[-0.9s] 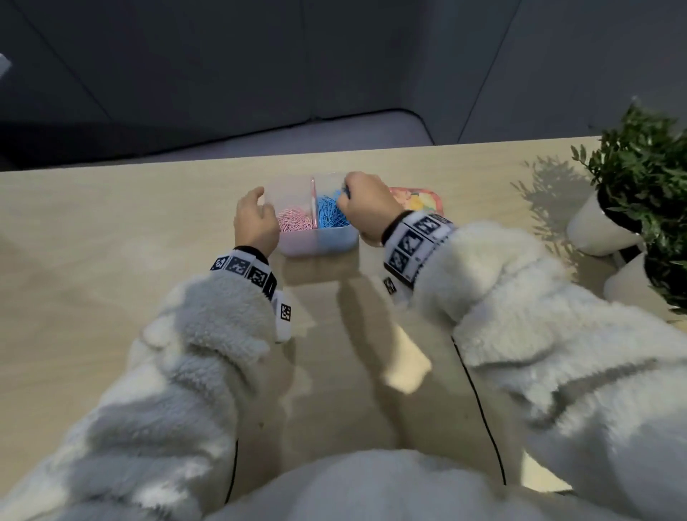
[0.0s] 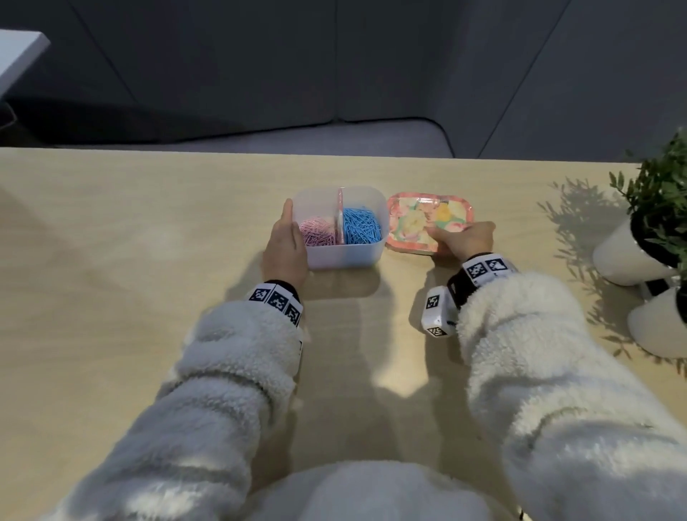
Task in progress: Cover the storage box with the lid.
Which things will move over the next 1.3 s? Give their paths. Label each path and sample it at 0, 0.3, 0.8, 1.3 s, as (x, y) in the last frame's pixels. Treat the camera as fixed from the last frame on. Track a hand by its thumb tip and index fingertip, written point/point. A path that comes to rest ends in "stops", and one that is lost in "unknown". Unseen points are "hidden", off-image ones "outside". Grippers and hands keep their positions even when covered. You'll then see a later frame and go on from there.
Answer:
pink floral lid: (428, 223) (436, 183) (348, 210) (341, 214)
left hand: (293, 221)/(287, 197) (292, 221)/(288, 198) (308, 197)/(302, 192) (302, 200)/(304, 192)
right hand: (430, 226)/(469, 228) (459, 184)/(490, 150) (388, 192)/(393, 182) (382, 201)/(388, 186)

